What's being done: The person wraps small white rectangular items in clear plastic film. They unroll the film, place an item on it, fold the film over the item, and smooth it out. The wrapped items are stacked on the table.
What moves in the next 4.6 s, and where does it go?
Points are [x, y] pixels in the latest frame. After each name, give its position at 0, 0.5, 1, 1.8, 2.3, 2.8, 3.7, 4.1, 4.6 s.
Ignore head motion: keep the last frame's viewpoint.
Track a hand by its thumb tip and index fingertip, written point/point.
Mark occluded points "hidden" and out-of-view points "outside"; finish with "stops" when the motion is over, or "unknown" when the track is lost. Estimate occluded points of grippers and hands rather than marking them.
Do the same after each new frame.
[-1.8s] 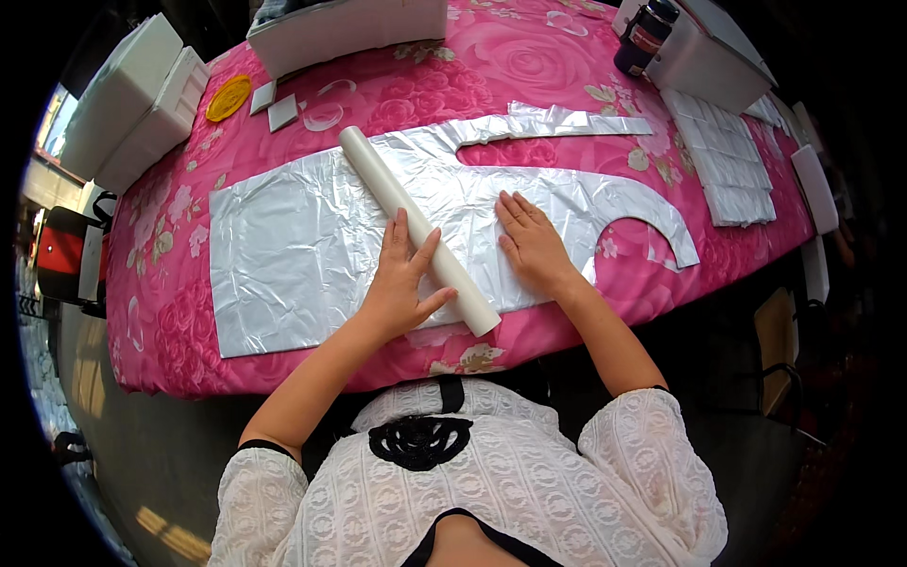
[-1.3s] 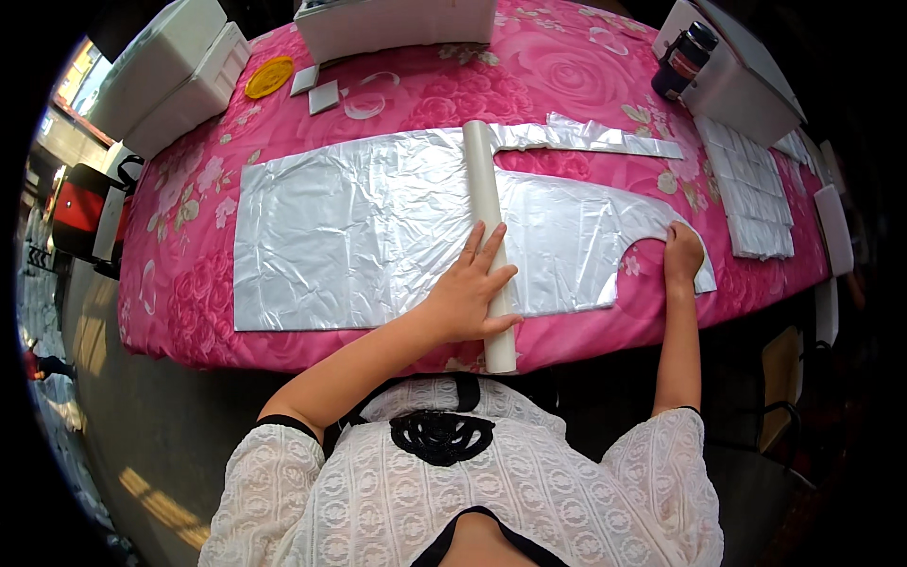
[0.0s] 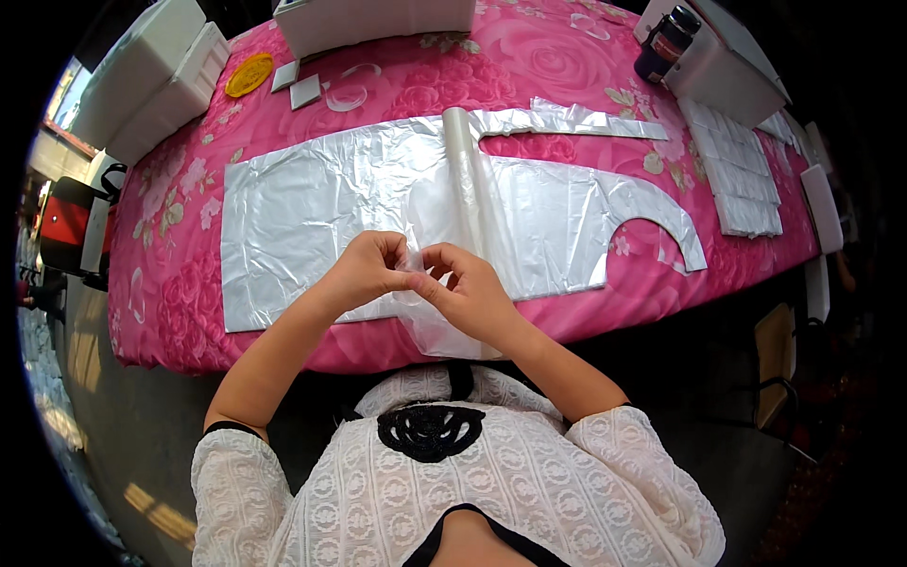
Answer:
thin translucent plastic apron sheet: [442, 255] [430, 266] [461, 235] [422, 215] [418, 214] [439, 218] stops
left hand: [419, 281]/[399, 272] [411, 247]/[405, 257] [316, 232]/[320, 232] [331, 248]/[317, 218] [305, 233]/[301, 205] unknown
right hand: [414, 282]/[422, 265] [437, 256]/[444, 263] [642, 212]/[641, 217] [494, 291]/[505, 275] [463, 317]/[500, 291] unknown

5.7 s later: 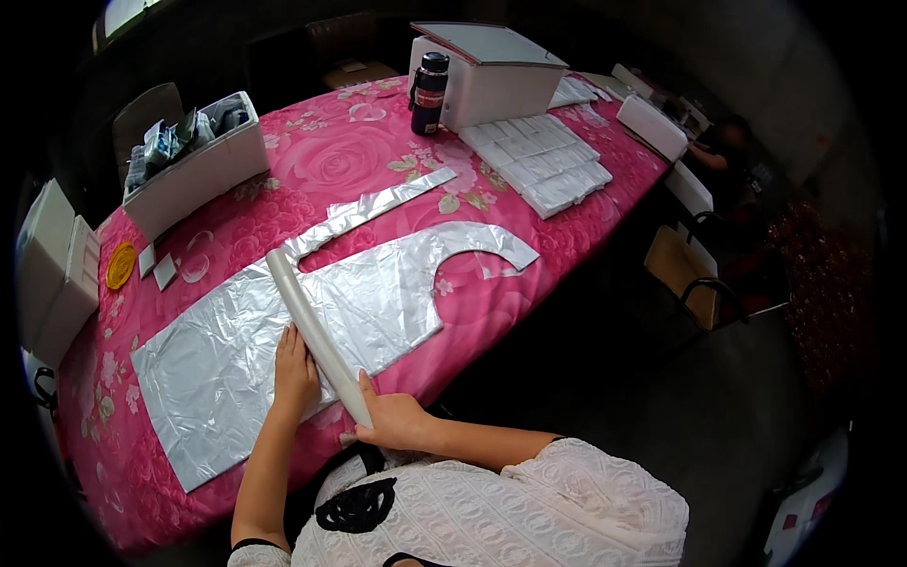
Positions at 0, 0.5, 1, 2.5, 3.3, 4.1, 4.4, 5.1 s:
white rolling tube: [319, 344] [324, 341] [330, 342] [330, 342] [310, 351] [209, 420] [188, 432] [230, 371]
thin translucent plastic apron sheet: [298, 347] [298, 347] [307, 333] [304, 333] [280, 339] [190, 406] [169, 418] [197, 351]
left hand: [308, 354]/[300, 326] [322, 360]/[303, 327] [327, 361]/[307, 327] [265, 392]/[225, 361] [235, 430]/[203, 401] [233, 499]/[201, 488] [245, 505]/[220, 496] [242, 482]/[279, 455]
right hand: [355, 432]/[370, 371] [333, 380]/[346, 349] [306, 225]/[300, 229] [356, 201]/[353, 176] [320, 388]/[292, 354] [196, 464]/[184, 452] [174, 451]/[149, 423] [185, 364]/[184, 346]

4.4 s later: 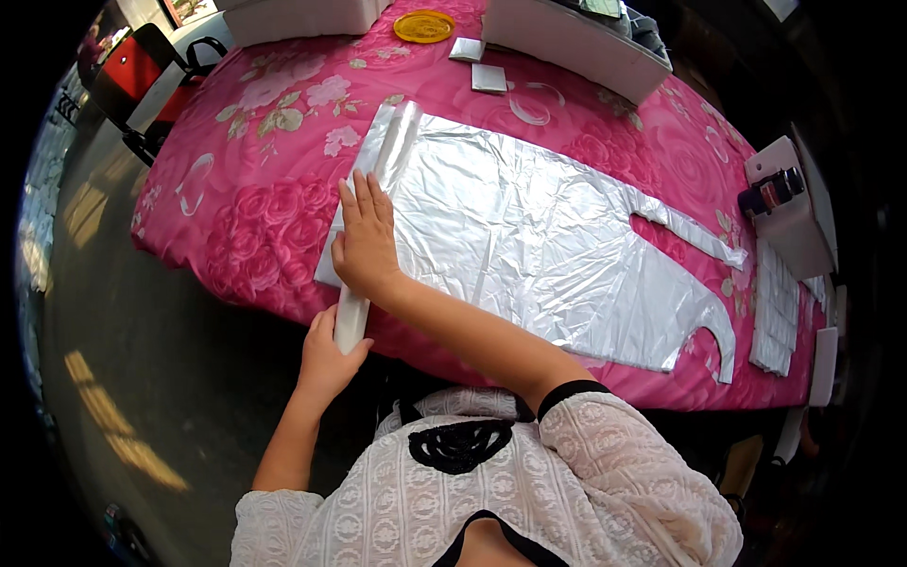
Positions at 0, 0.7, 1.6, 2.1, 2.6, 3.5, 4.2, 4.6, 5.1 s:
white rolling tube: [368, 223] [570, 262] [544, 271] [509, 324] [501, 333] [509, 330] [514, 326] [495, 334] [484, 359]
thin translucent plastic apron sheet: [374, 198] [604, 231] [564, 253] [537, 305] [528, 315] [531, 309] [543, 305] [550, 297] [576, 276]
left hand: [370, 344]/[345, 310] [525, 397]/[558, 385] [528, 327]/[521, 345] [481, 370]/[477, 388] [484, 381]/[474, 394] [483, 394]/[474, 394] [472, 405]/[471, 395] [445, 416]/[449, 398] [390, 396]/[408, 369]
right hand: [345, 232]/[346, 183] [610, 243]/[567, 198] [541, 273]/[535, 257] [588, 278]/[592, 243] [575, 256]/[569, 254] [619, 278]/[616, 274] [598, 254]/[594, 256] [618, 242]/[615, 246] [664, 222]/[660, 223]

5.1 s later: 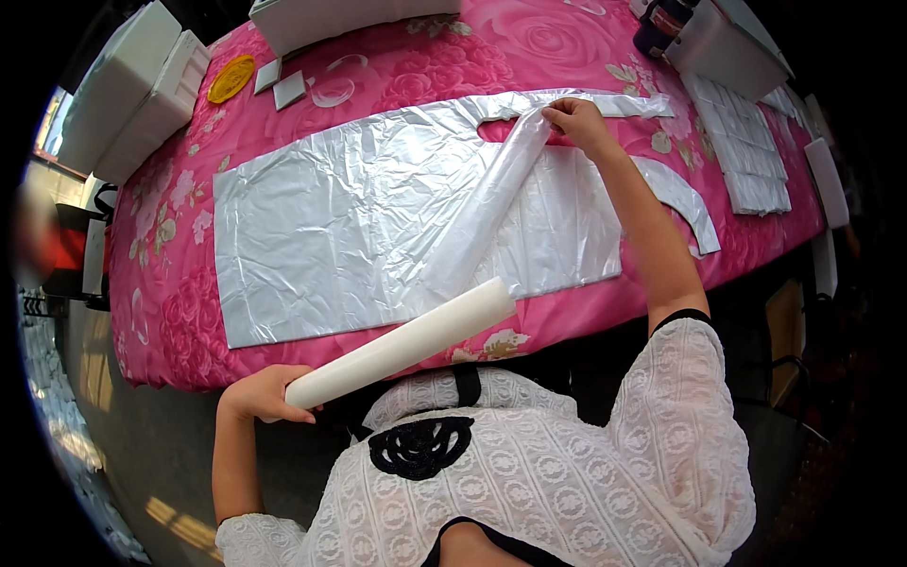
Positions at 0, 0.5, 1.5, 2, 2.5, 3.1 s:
white rolling tube: [397, 349] [440, 241] [473, 226] [437, 157] stops
thin translucent plastic apron sheet: [478, 215] [446, 213] [440, 245] [440, 245] [440, 262] [446, 265]
left hand: [314, 420]/[326, 389] [444, 334]/[451, 277] [441, 367]/[449, 284] [428, 344]/[450, 303] [427, 330]/[449, 306] [423, 284]/[425, 252]
right hand: [544, 112]/[544, 114] [468, 119]/[469, 119] [506, 232]/[493, 202] [461, 161]/[446, 135] [475, 294]/[437, 276] [463, 263]/[455, 256]

